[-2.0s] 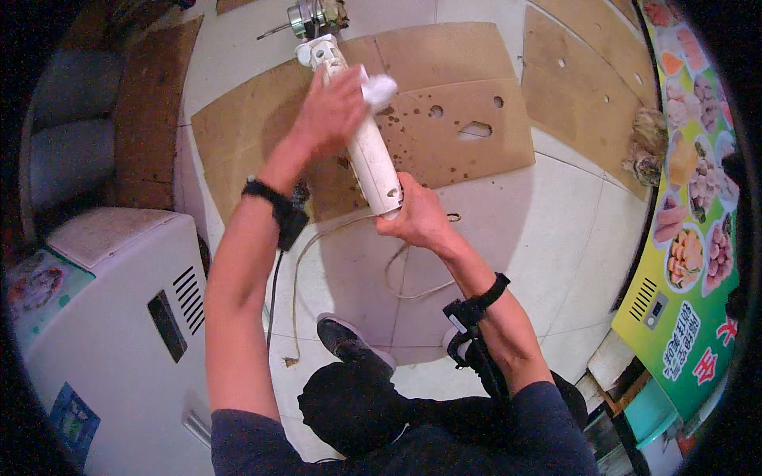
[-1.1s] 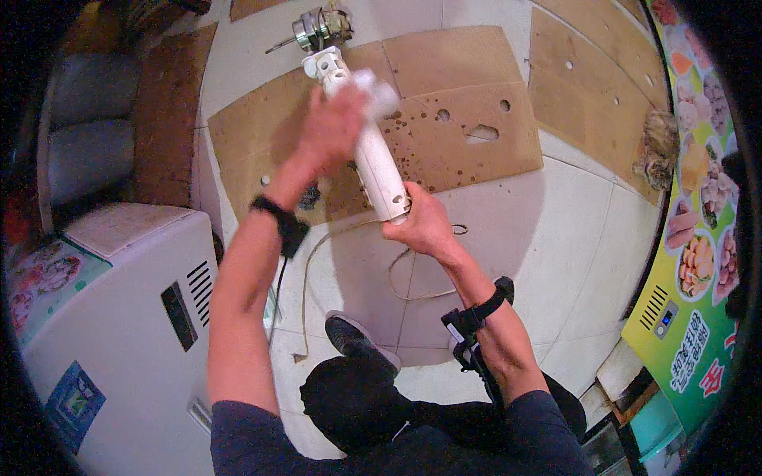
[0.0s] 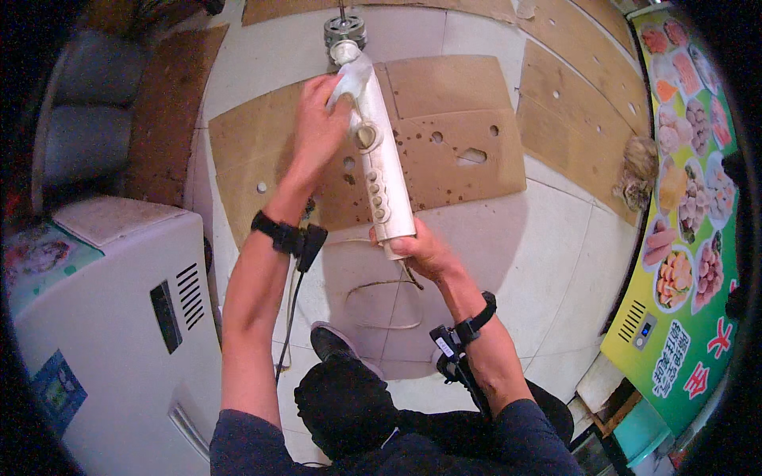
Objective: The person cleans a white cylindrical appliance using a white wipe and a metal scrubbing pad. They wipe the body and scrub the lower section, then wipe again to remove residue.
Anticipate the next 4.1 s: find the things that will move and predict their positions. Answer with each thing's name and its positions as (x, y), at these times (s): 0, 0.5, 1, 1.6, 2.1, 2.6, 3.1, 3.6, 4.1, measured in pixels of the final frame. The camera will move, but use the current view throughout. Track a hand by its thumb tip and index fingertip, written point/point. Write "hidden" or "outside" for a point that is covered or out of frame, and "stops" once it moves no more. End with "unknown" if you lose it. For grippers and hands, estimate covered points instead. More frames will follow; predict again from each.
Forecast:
white wipe: (349, 83) (385, 73) (383, 79) (390, 170) (347, 140) (380, 185) (368, 180) (360, 159) (359, 233)
left hand: (346, 92)/(341, 79) (370, 85)/(381, 78) (369, 89)/(388, 81) (375, 176)/(386, 160) (344, 167)/(358, 144) (355, 197)/(391, 185) (355, 204)/(372, 196) (358, 208)/(373, 198) (343, 242)/(364, 234)
right hand: (391, 243)/(374, 220) (392, 250)/(372, 230) (389, 250)/(369, 226) (386, 250)/(369, 229) (390, 255)/(368, 232) (377, 256)/(364, 230) (362, 257)/(357, 238) stops

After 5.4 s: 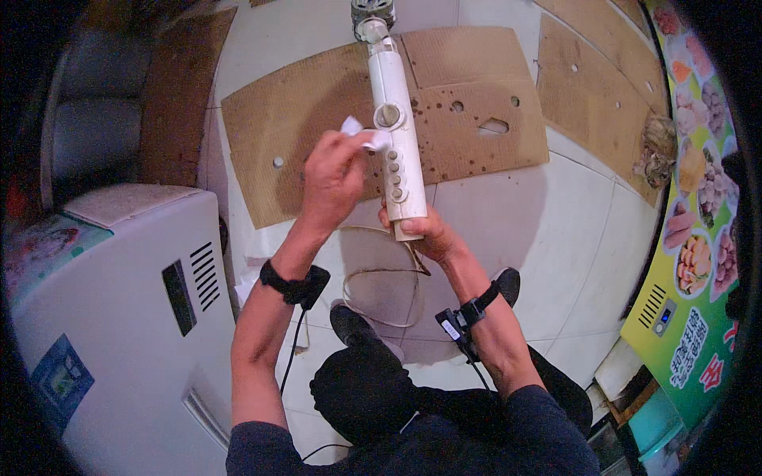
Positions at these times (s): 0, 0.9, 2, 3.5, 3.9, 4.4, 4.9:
white cylindrical fan column with motor: (393, 120) (383, 115) (384, 112) (384, 117) (379, 131) (380, 124) (373, 131)
white wipe: (368, 137) (360, 172) (377, 190) (406, 137) (331, 138) (388, 140) (360, 141)
left hand: (363, 171)/(370, 153) (358, 198)/(364, 180) (365, 220)/(375, 205) (379, 161)/(400, 143) (335, 166)/(340, 152) (370, 147)/(372, 142) (368, 141)/(360, 134)
right hand: (404, 228)/(381, 203) (405, 159)/(370, 172) (402, 151)/(372, 168) (392, 180)/(375, 192) (376, 184)/(370, 192) (369, 186)/(368, 191) (362, 190)/(363, 189)

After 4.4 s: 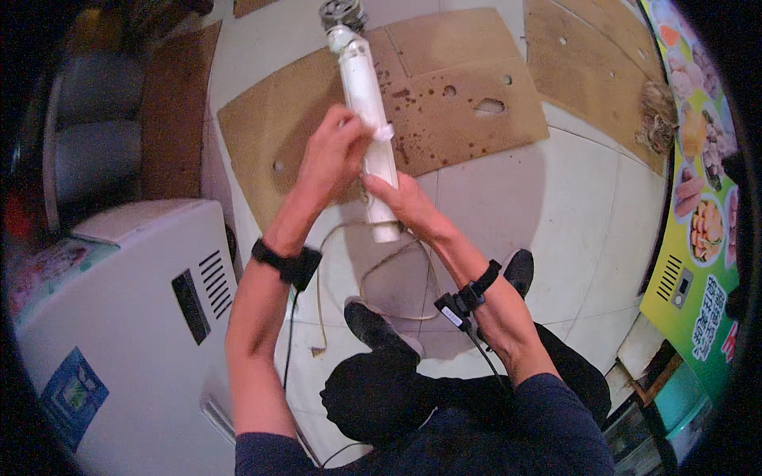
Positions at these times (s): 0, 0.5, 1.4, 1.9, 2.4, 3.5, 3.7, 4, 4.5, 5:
white cylindrical fan column with motor: (370, 117) (365, 124) (361, 136) (357, 140) (361, 140) (411, 125) (411, 124) (409, 123) (406, 121) (379, 128)
white wipe: (380, 131) (352, 135) (347, 136) (345, 136) (353, 135) (377, 103) (388, 119) (390, 135) (356, 120) (362, 137)
left hand: (363, 139)/(364, 134) (360, 134)/(352, 128) (349, 132)/(350, 121) (344, 146)/(343, 139) (347, 144)/(347, 139) (400, 134)/(405, 118) (396, 127)/(404, 115) (404, 139)/(415, 127) (369, 148)/(386, 136) (354, 160)/(368, 144)
right hand: (366, 179)/(367, 184) (359, 183)/(362, 183) (356, 197)/(360, 193) (363, 204)/(370, 197) (372, 204)/(368, 205) (452, 172)/(406, 192) (451, 169)/(404, 187) (447, 168)/(403, 184) (444, 166)/(395, 186) (395, 184)/(373, 202)

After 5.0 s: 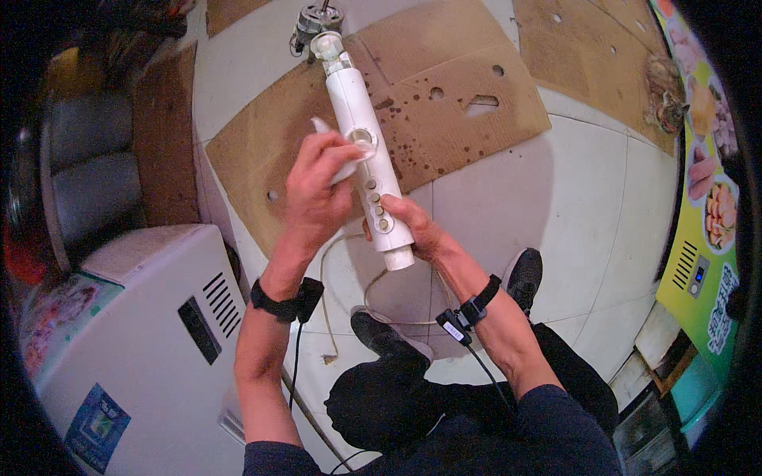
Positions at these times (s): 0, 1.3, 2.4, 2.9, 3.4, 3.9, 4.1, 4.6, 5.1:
white cylindrical fan column with motor: (363, 137) (356, 130) (371, 136) (366, 142) (364, 143) (365, 139) (361, 141) (359, 144) (342, 137)
white wipe: (345, 150) (310, 156) (326, 145) (365, 175) (374, 180) (335, 187) (365, 188) (352, 189) (349, 178)
left hand: (339, 174)/(351, 157) (316, 158)/(307, 132) (327, 165)/(326, 140) (348, 183)/(363, 163) (352, 186)/(365, 163) (330, 199)/(344, 169) (354, 198)/(369, 170) (353, 193)/(365, 168) (323, 188)/(338, 164)
right hand: (385, 196)/(366, 214) (376, 200)/(359, 216) (399, 184)/(368, 201) (392, 190)/(369, 206) (390, 192)/(369, 211) (391, 191)/(366, 208) (388, 190)/(366, 206) (377, 199)/(363, 208) (354, 199)/(347, 208)

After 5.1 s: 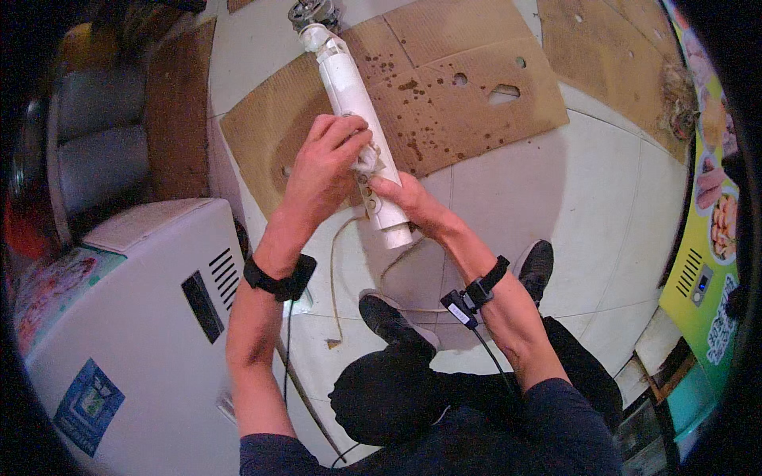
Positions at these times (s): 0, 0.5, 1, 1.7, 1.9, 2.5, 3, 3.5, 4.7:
white cylindrical fan column with motor: (361, 117) (361, 117) (359, 108) (363, 118) (370, 114) (344, 95) (332, 100) (340, 107) (363, 120)
white wipe: (366, 157) (399, 224) (356, 180) (324, 173) (365, 233) (285, 247) (330, 233) (315, 236) (344, 210)
left hand: (339, 166)/(356, 142) (400, 221)/(408, 183) (379, 188)/(384, 151) (338, 177)/(333, 149) (350, 218)/(334, 182) (302, 242)/(287, 225) (339, 241)/(306, 228) (296, 228)/(331, 223) (358, 216)/(349, 196)
right hand: (370, 179)/(361, 188) (400, 147)/(358, 175) (414, 136)/(352, 163) (385, 154)/(356, 176) (388, 152)/(363, 172) (341, 144)/(329, 162) (298, 171)/(304, 178) (319, 176)/(321, 183) (458, 108)/(381, 117)

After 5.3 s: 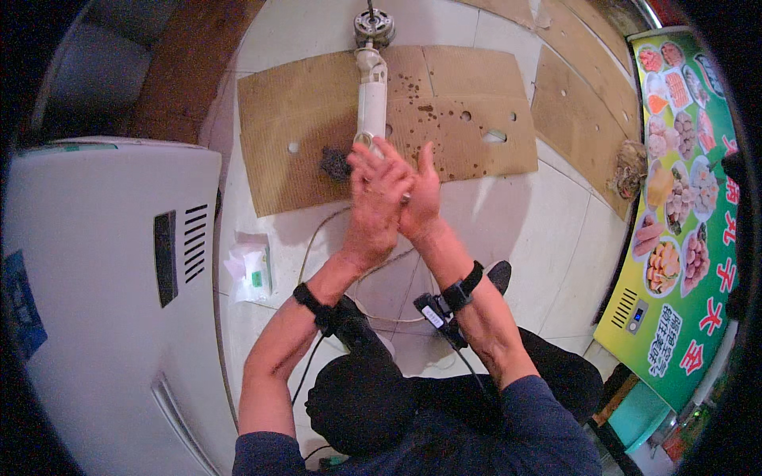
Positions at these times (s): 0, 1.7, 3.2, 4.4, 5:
white cylindrical fan column with motor: (371, 126) (371, 126) (374, 134) (402, 141) (407, 140)
white wipe: (402, 194) (375, 137) (316, 182) (408, 148) (421, 186)
left hand: (377, 185)/(386, 163) (352, 110)/(355, 90) (328, 178)/(318, 169) (422, 160)/(429, 142) (424, 210)/(434, 184)
right hand: (437, 144)/(373, 138) (340, 154)/(317, 118) (356, 115)/(360, 111) (415, 118)/(386, 125) (420, 109)/(387, 121)

